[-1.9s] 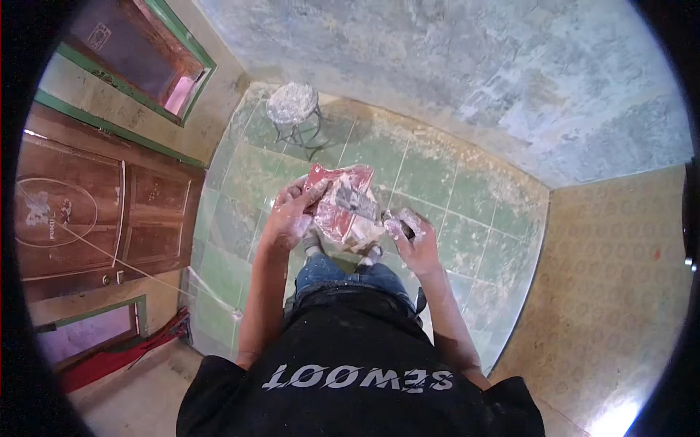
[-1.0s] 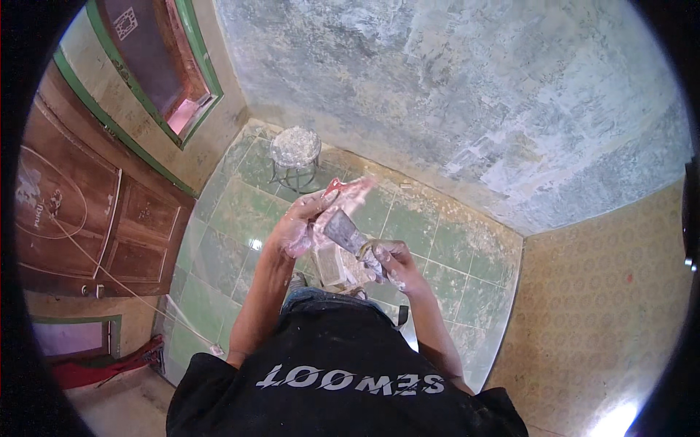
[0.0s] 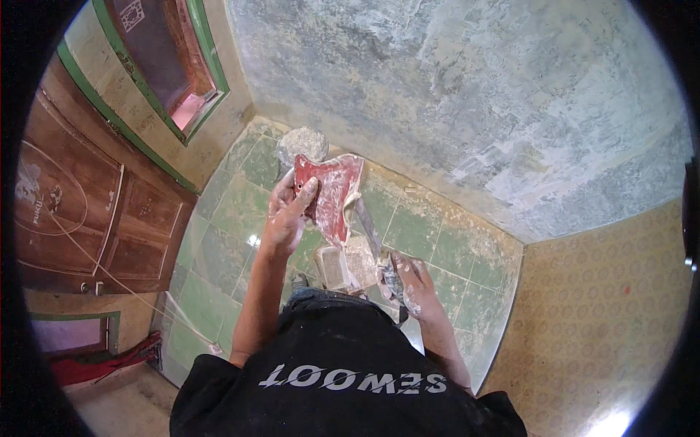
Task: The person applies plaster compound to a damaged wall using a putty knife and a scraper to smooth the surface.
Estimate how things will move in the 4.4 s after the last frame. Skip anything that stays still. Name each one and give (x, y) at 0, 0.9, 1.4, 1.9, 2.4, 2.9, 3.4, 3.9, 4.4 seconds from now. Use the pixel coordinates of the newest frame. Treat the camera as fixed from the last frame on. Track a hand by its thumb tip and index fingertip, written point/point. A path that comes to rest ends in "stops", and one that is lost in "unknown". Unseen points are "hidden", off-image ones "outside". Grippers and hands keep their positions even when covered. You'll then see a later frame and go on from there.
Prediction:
red plastic scraper: (330, 192) (347, 190) (331, 193) (328, 218) (322, 216) (330, 217) (321, 208) (307, 174) (332, 199)
metal putty knife: (378, 253) (376, 238) (372, 231) (388, 250) (405, 237) (398, 232) (407, 242) (380, 252) (381, 236)
left hand: (312, 182)/(317, 168) (326, 188)/(342, 183) (317, 191)/(337, 182) (323, 203)/(329, 199) (314, 201)/(323, 199) (321, 209)/(339, 203) (307, 193)/(318, 183) (289, 180)/(284, 170) (311, 208)/(306, 202)
right hand: (389, 266)/(382, 257) (392, 255)/(393, 233) (394, 237)/(371, 250) (403, 261)/(397, 253) (424, 241)/(408, 247) (401, 246)/(404, 230) (413, 259)/(412, 251) (399, 256)/(380, 263) (405, 240)/(381, 252)

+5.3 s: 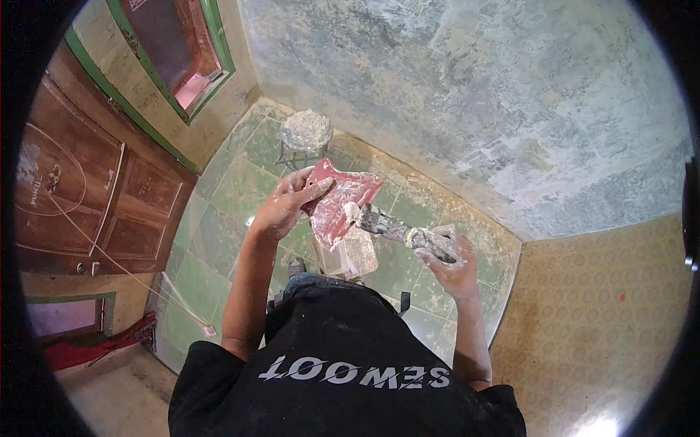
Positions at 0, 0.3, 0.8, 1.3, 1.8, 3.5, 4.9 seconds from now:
red plastic scraper: (338, 199) (330, 176) (330, 157) (334, 168) (331, 188) (331, 164) (326, 203)
metal putty knife: (407, 235) (425, 233) (386, 217) (410, 207) (390, 218) (387, 227) (380, 229)
left hand: (327, 185)/(333, 175) (315, 169)/(320, 157) (315, 172)/(315, 161) (322, 168)/(321, 156) (317, 167)/(324, 160) (311, 166)/(305, 156) (317, 182)/(322, 171)
right hand: (421, 253)/(428, 238) (437, 249)/(437, 241) (402, 232)/(389, 230) (422, 227)/(409, 217) (406, 236)/(416, 219) (398, 246)/(386, 246) (398, 252)/(402, 231)

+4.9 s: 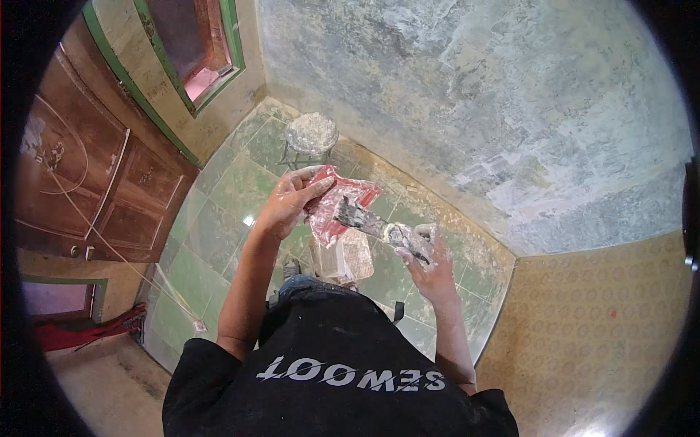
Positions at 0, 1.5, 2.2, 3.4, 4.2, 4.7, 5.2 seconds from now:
red plastic scraper: (336, 202) (337, 193) (321, 194) (341, 183) (330, 189) (331, 169) (312, 168)
metal putty knife: (386, 232) (409, 237) (387, 241) (426, 232) (398, 232) (371, 237) (373, 220)
left hand: (330, 180)/(334, 171) (317, 192)/(315, 183) (309, 173)/(315, 163) (323, 178)/(323, 169) (315, 172)/(318, 162) (313, 179)/(306, 165) (298, 180)/(294, 169)
right hand: (403, 254)/(408, 235) (423, 261)/(412, 251) (401, 261)/(408, 247) (438, 255)/(422, 245) (414, 252)/(421, 236) (393, 250)/(381, 249) (394, 238)/(381, 235)

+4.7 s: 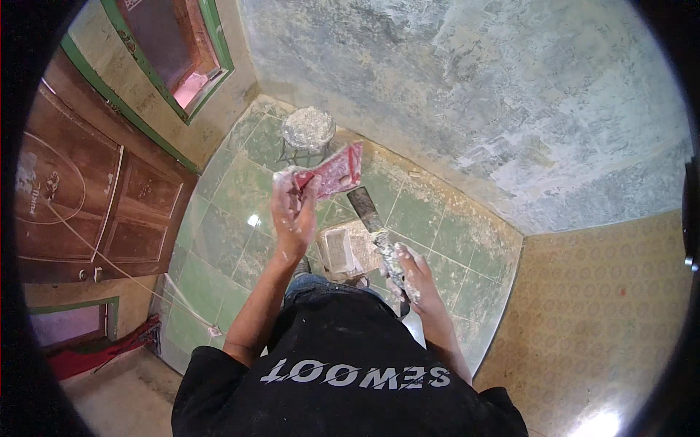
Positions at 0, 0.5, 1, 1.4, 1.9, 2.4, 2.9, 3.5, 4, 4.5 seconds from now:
red plastic scraper: (332, 173) (313, 173) (302, 190) (327, 192) (434, 282) (495, 309) (512, 248) (523, 153) (484, 109) (431, 88)
metal putty knife: (378, 236) (380, 220) (352, 215) (395, 259) (442, 317) (508, 355) (530, 279) (532, 199) (508, 139) (493, 82)
left hand: (315, 184)/(306, 171) (300, 186)/(294, 176) (288, 175)/(296, 164) (312, 180)/(318, 168) (416, 283)/(420, 277) (488, 304)/(493, 300) (515, 235)/(513, 225) (514, 150)/(510, 140) (480, 113)/(482, 108) (422, 81)/(422, 84)
right hand: (402, 249)/(390, 247) (402, 237)/(389, 235) (364, 240)/(375, 220) (400, 280)/(410, 266) (452, 342)/(444, 332) (511, 373)/(503, 364) (529, 298)/(537, 289) (543, 219)/(537, 210) (522, 148)/(512, 147) (505, 91)/(494, 91)

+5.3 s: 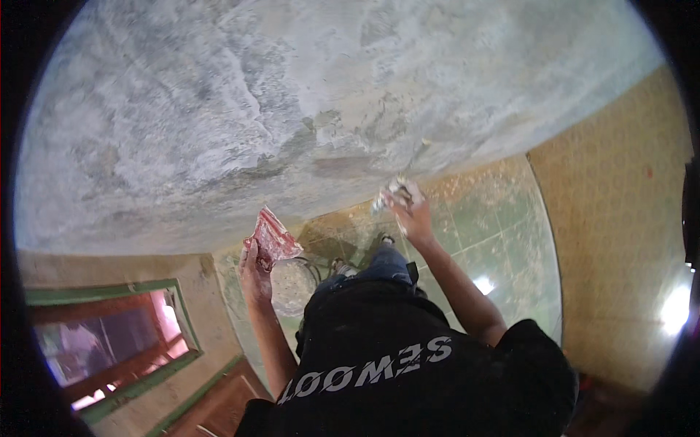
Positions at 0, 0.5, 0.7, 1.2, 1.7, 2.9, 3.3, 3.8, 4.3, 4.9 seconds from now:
red plastic scraper: (272, 238) (245, 235) (250, 230) (254, 224) (251, 230) (281, 218) (300, 209) (305, 206) (307, 200) (360, 170)
metal putty knife: (402, 178) (381, 131) (375, 164) (367, 164) (367, 174) (394, 138) (376, 172) (375, 169) (375, 177) (413, 174)
left hand: (254, 244)/(256, 238) (227, 239)/(230, 229) (230, 236)/(235, 225) (232, 229)/(237, 217) (232, 234)/(235, 223) (261, 228)/(262, 221) (281, 220)/(281, 215) (289, 217)/(288, 212) (288, 212)/(287, 209) (347, 178)/(336, 174)
right hand: (388, 200)/(392, 186) (369, 152)/(391, 145) (366, 174)/(386, 161) (363, 173)/(385, 162) (360, 183)/(378, 172) (375, 159)/(395, 147) (372, 184)/(382, 166) (372, 185)/(382, 167) (371, 193)/(380, 174) (410, 192)/(417, 175)

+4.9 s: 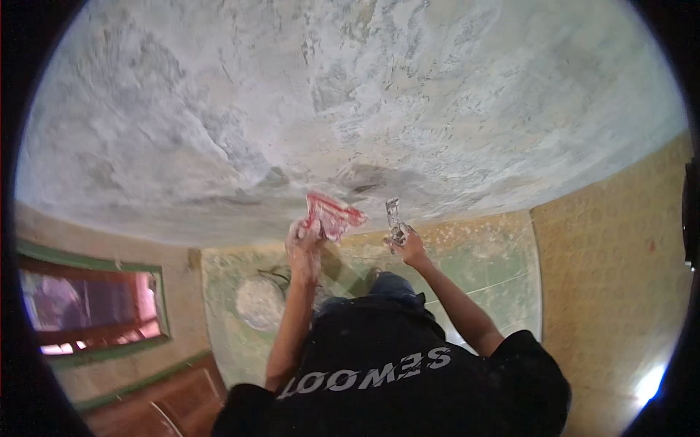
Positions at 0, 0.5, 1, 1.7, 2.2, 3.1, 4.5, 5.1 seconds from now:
red plastic scraper: (330, 216) (349, 189) (339, 171) (354, 186) (346, 199) (354, 219) (358, 177) (343, 217)
metal putty knife: (395, 225) (418, 231) (426, 224) (428, 230) (421, 232) (429, 231) (425, 233) (422, 217)
left hand: (315, 223)/(307, 215) (340, 202)/(336, 200) (334, 186)/(330, 186) (342, 198)/(339, 199) (338, 200)/(335, 203) (345, 218)/(343, 223) (343, 177)/(340, 183) (336, 238)/(329, 237)
right hand: (387, 243)/(399, 226) (416, 245)/(422, 231) (427, 241)/(430, 222) (428, 246)/(430, 227) (422, 247)/(424, 232) (428, 247)/(431, 236) (426, 249)/(428, 233) (427, 231)/(422, 221)

